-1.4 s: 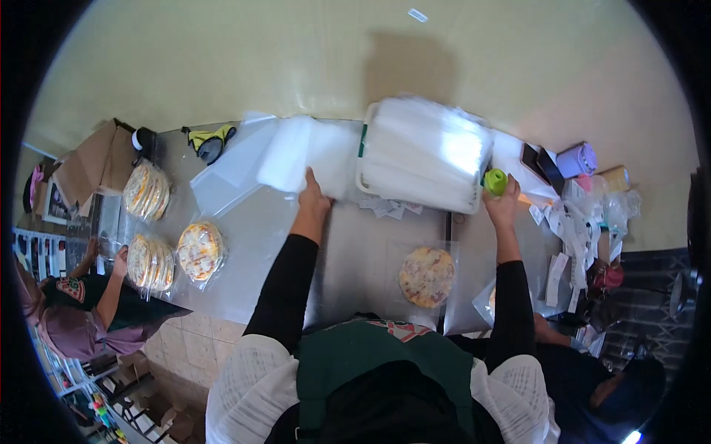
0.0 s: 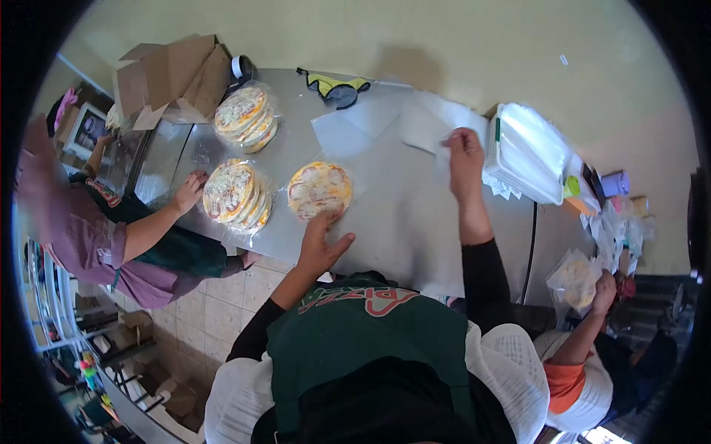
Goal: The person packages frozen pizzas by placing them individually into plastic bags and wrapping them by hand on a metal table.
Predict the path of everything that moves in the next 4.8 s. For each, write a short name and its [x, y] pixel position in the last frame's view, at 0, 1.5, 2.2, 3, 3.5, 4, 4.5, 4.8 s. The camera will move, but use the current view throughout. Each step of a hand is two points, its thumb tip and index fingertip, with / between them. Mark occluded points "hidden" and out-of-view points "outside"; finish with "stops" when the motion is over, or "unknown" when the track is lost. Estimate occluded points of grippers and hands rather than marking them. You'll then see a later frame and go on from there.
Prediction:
wrapped frozen pizza: [320, 190] [320, 190] [318, 187] [349, 205] [355, 213] [375, 229] [384, 241] [407, 231]
clear plastic bag: [428, 128] [275, 137] [281, 174] [334, 186] [339, 195] [381, 191] [392, 224] [401, 215]
left hand: [349, 236]/[336, 210] [232, 93]/[239, 101] [299, 155]/[288, 144] [308, 175]/[317, 162] [304, 176]/[314, 154] [347, 173]/[359, 149] [373, 200]/[380, 173] [380, 212]/[390, 190]
right hand: [454, 136]/[451, 135] [358, 198]/[358, 201] [327, 194]/[332, 192] [377, 199]/[356, 189] [392, 202]/[367, 190] [432, 191]/[377, 186] [430, 214]/[386, 203] [443, 227]/[417, 209]

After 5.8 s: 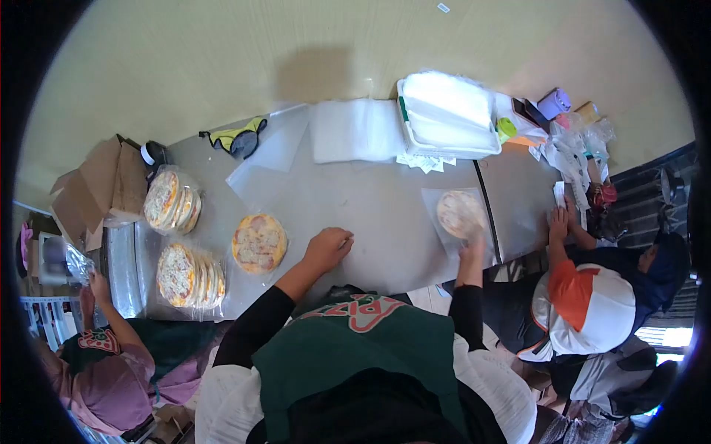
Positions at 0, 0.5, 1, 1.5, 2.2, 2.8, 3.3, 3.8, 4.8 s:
wrapped frozen pizza: [460, 213] [523, 195] stops
wrapped frozen pizza: [259, 243] [259, 243] [259, 243] [259, 243] [259, 243] [267, 237] [300, 243] hidden hidden
clear plastic bag: [457, 220] [523, 196] stops
clear plastic bag: hidden [357, 128] [367, 98] [288, 214] [256, 247] [251, 210] [288, 226] [295, 218] [322, 247]
left hand: [351, 241]/[350, 237] [370, 137]/[359, 135] [355, 101]/[348, 104] [257, 216]/[256, 211] [218, 223]/[223, 230] [241, 231]/[244, 230] [265, 234]/[260, 227] [287, 246]/[291, 240] [307, 250]/[312, 232]
right hand: [475, 219]/[471, 218] [463, 263]/[467, 258] [437, 235]/[440, 225] [320, 218]/[316, 214] [288, 243]/[289, 246] [291, 226]/[277, 226] [318, 223]/[296, 219] unknown

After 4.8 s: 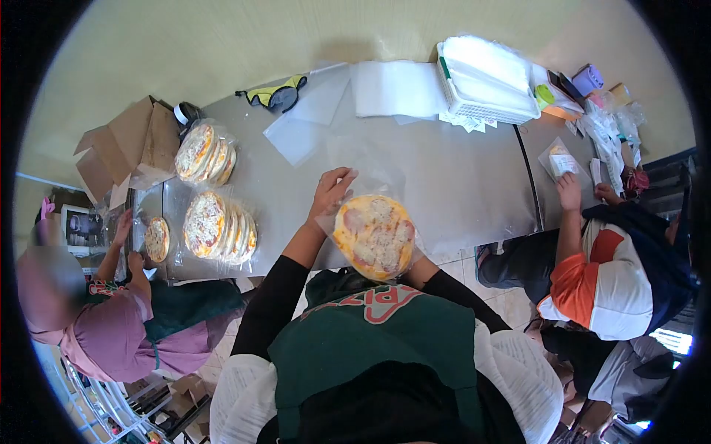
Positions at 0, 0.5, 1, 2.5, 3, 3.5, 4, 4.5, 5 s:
wrapped frozen pizza: hidden hidden hidden [479, 189] [571, 166] stops
clear plastic bag: [367, 189] [365, 192] [374, 201] [478, 196] [571, 167] stops
clear plastic bag: hidden hidden hidden hidden [400, 84] [404, 82] [391, 164] [380, 224] [379, 189]
left hand: [350, 193]/[357, 172] [350, 199]/[355, 176] [349, 209]/[354, 185] [423, 227]/[433, 216] [411, 113]/[407, 96] [419, 104]/[411, 105] [356, 166]/[355, 168] [378, 231]/[375, 190] [326, 242]/[329, 237]

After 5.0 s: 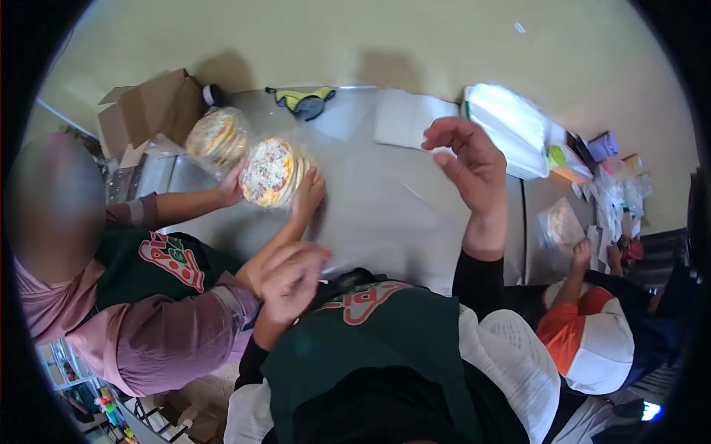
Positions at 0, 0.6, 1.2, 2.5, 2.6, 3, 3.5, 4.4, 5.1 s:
wrapped frozen pizza: [268, 171] [268, 171] [347, 162] [444, 188] [470, 199] [482, 230] [500, 205] [459, 209] [509, 212]
clear plastic bag: [378, 222] [421, 127] [289, 118] [369, 144] [388, 145] [456, 180] [473, 187] [452, 208] [508, 220]
left hand: [320, 257]/[324, 254] [367, 164]/[357, 147] [268, 168]/[240, 126] [336, 163]/[333, 121] [356, 159]/[359, 116] [440, 180]/[444, 140] [448, 221]/[467, 196] [440, 251]/[458, 237] [436, 144]/[422, 127]
right hand: [435, 154]/[435, 126] [433, 180]/[428, 176] [343, 158]/[355, 159] [446, 182]/[423, 169] [474, 188]/[448, 173] [483, 203]/[457, 192] [503, 205]/[485, 184] [462, 218]/[453, 210] [507, 256]/[512, 256]

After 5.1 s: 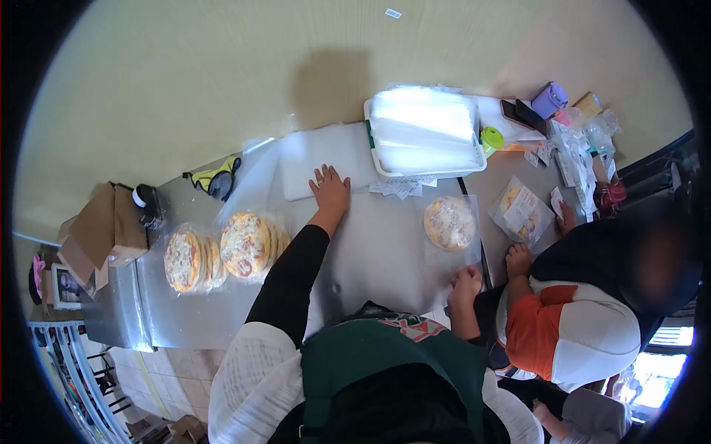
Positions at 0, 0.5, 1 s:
clear plastic bag: [324, 161] [327, 160] [328, 210]
left hand: [347, 181]/[328, 168] [329, 164]/[325, 168] [315, 225]/[333, 210]
right hand: [458, 270]/[466, 267] [428, 272]/[435, 263] [354, 267]/[360, 241]

